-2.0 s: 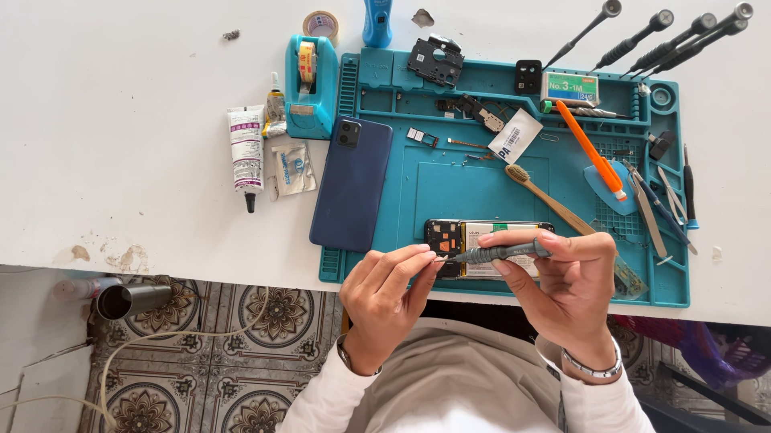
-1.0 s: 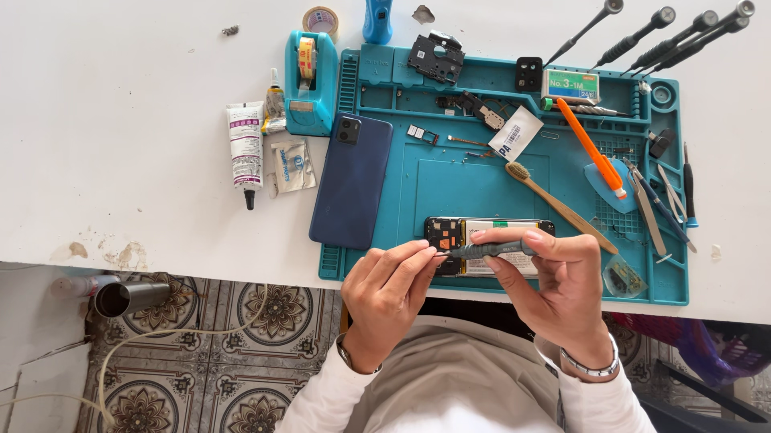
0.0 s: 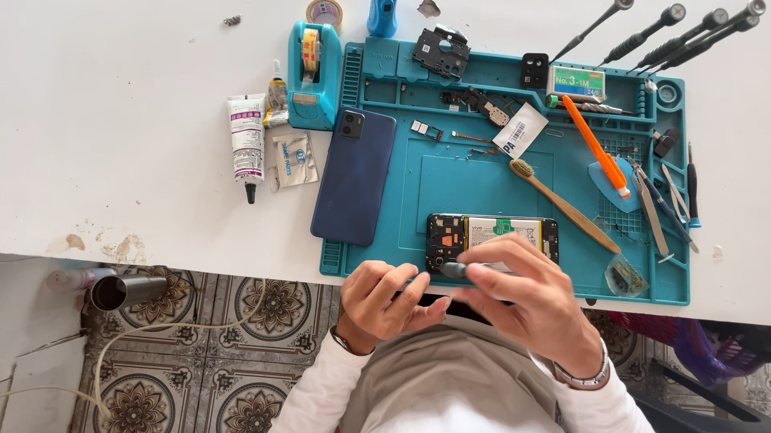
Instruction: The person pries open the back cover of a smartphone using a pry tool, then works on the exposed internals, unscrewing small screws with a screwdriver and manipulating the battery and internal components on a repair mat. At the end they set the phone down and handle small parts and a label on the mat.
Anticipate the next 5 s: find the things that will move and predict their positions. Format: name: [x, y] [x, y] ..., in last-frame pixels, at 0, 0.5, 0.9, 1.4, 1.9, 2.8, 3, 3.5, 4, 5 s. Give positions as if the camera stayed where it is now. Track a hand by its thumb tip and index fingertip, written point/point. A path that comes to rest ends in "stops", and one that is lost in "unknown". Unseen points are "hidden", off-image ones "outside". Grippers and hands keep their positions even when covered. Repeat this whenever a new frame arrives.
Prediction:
dark grey precision screwdriver: [455, 269] [450, 271] [448, 272] [448, 272] [444, 268] [510, 166] [495, 222] [482, 236] [478, 247] [453, 240]
left hand: [447, 289]/[423, 273] [446, 285]/[421, 274] [446, 284]/[418, 276] [448, 279]/[419, 272] [449, 276]/[419, 272] [447, 271]/[429, 259] [437, 256]/[420, 239] [434, 253]/[423, 247] [439, 253]/[427, 249] [458, 274]/[422, 256]
right hand: [460, 298]/[473, 262] [458, 300]/[455, 274] [457, 290]/[451, 271] [452, 293]/[446, 274] [452, 282]/[455, 261] [496, 177]/[531, 166] [500, 224]/[541, 198] [487, 242]/[523, 217] [482, 259]/[514, 231] [461, 260]/[470, 224]

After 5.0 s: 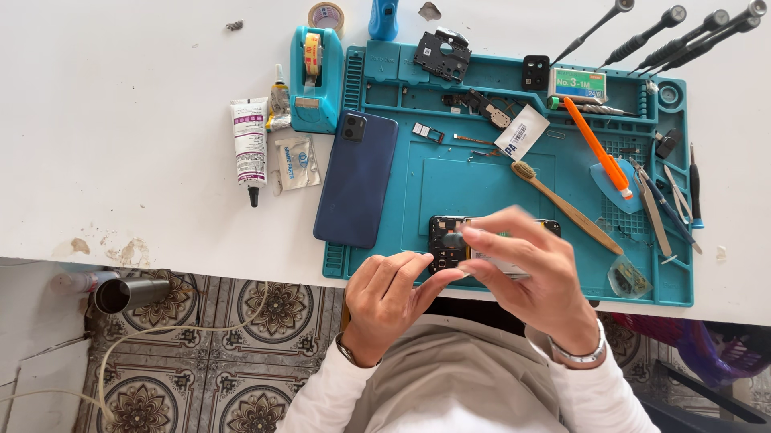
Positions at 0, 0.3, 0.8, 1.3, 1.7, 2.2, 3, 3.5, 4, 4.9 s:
dark grey precision screwdriver: [455, 242] [455, 234] [448, 235] [451, 235] [523, 158] [514, 152] [509, 217] [490, 227] [488, 227] [484, 258]
left hand: [460, 276]/[424, 259] [440, 301]/[423, 264] [442, 270]/[425, 240] [441, 261]/[420, 240] [444, 261]/[431, 238] [446, 259]/[431, 239] [436, 280]/[427, 271] [436, 287]/[425, 284] stops
right hand: [463, 262]/[472, 225] [469, 267]/[463, 228] [455, 250]/[451, 228] [454, 249]/[460, 224] [524, 167]/[560, 153] [513, 158]/[543, 148] [514, 212]/[551, 183] [489, 224]/[530, 200] [488, 225]/[528, 205] [473, 267]/[508, 248]

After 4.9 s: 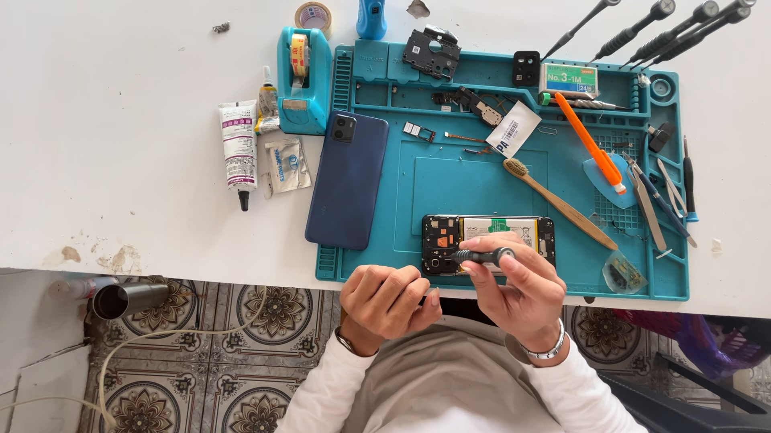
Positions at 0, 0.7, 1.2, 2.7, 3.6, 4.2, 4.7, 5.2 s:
dark grey precision screwdriver: [478, 256] [463, 257] [465, 255] [498, 226] [542, 170] [521, 157] [533, 186] [492, 232]
right hand: [468, 265]/[502, 246] [464, 284]/[475, 256] [459, 273]/[483, 246] [483, 231]/[509, 213] [538, 170]/[597, 169] [519, 166]/[563, 164] [523, 192]/[570, 177] [491, 232]/[530, 208]

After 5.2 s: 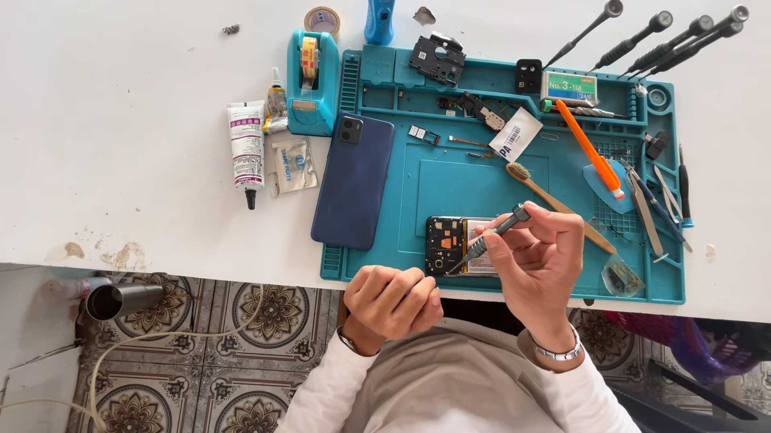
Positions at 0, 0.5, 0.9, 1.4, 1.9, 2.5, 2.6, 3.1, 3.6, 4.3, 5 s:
dark grey precision screwdriver: [492, 236] [490, 238] [489, 237] [492, 256] [496, 255] [507, 255] [509, 257] [522, 278] [505, 308] [496, 313] [490, 319]
left hand: [434, 283]/[428, 276] [446, 289]/[437, 274] [437, 282]/[434, 273] [431, 289]/[428, 279] [432, 286]/[429, 279] [424, 287]/[433, 275] [428, 297]/[428, 281] [430, 328]/[425, 312] [432, 333]/[427, 317] [433, 324]/[424, 306] [434, 328]/[427, 307]
right hand: [490, 236]/[529, 212] [489, 238]/[528, 214] [491, 236]/[529, 215] [487, 264]/[527, 244] [494, 263]/[538, 243] [512, 255]/[554, 237] [514, 254]/[557, 240] [523, 277]/[569, 263] [504, 313]/[549, 289] [498, 312]/[544, 312] [491, 316]/[539, 317]

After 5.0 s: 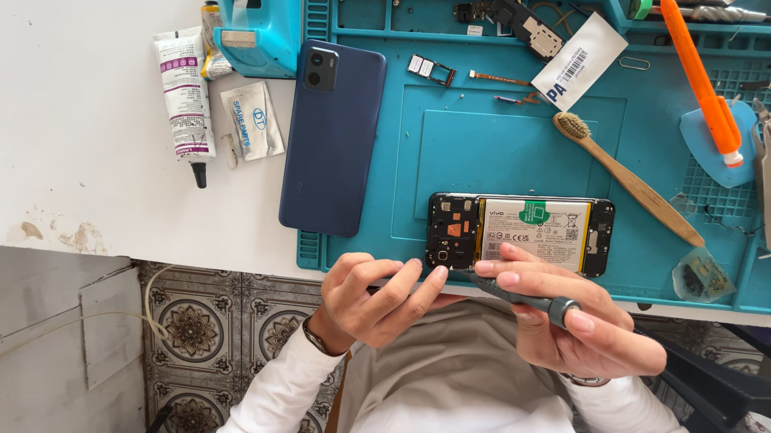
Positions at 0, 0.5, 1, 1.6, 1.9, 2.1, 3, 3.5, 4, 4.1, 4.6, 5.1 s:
dark grey precision screwdriver: [520, 296] [516, 289] [527, 289] [522, 289] [516, 286] [521, 292] [528, 285] [526, 284] [531, 289] [526, 292] [514, 292] [491, 288]
left hand: [454, 288]/[444, 269] [457, 287]/[450, 265] [452, 287]/[445, 266] [453, 288]/[446, 266] [461, 292]/[440, 267] [456, 289]/[438, 264] [451, 274]/[448, 266] [451, 271]/[445, 263] [459, 275]/[433, 262] [458, 276]/[432, 267] [457, 272]/[435, 266] [457, 269]/[436, 261]
right hand: [523, 288]/[587, 306] [518, 286]/[577, 300] [526, 290]/[590, 297] [525, 288]/[586, 296] [520, 286]/[578, 293] [532, 291]/[589, 289] [540, 282]/[592, 277] [535, 283]/[590, 281] [530, 291]/[597, 299] [528, 292]/[592, 308] [511, 291]/[569, 304] [487, 321]/[508, 310]

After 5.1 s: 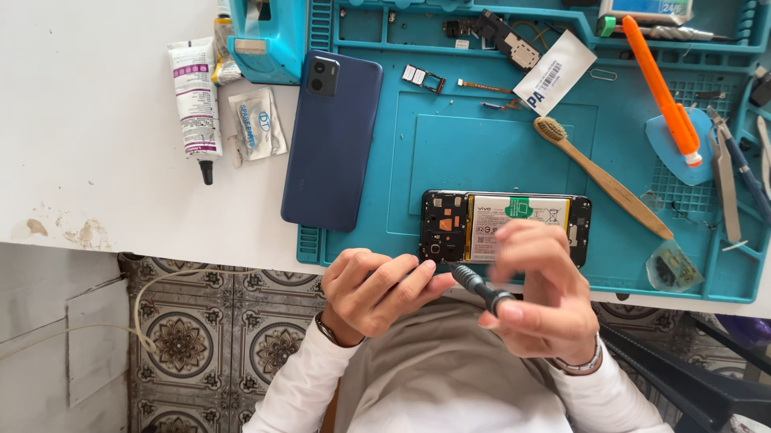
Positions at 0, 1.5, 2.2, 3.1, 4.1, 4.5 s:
dark grey precision screwdriver: [479, 286] [452, 261] [479, 262] [551, 128] [520, 189] [517, 189]
left hand: [448, 272]/[428, 264] [408, 224]/[409, 233] [420, 227]/[421, 237] [440, 209]/[427, 190] [450, 220]/[435, 215] [448, 220]/[434, 215]
right hand: [476, 319]/[495, 304] [449, 283]/[454, 279] [478, 270]/[491, 270] [542, 139]/[616, 113] [524, 195]/[589, 162] [521, 196]/[587, 163]

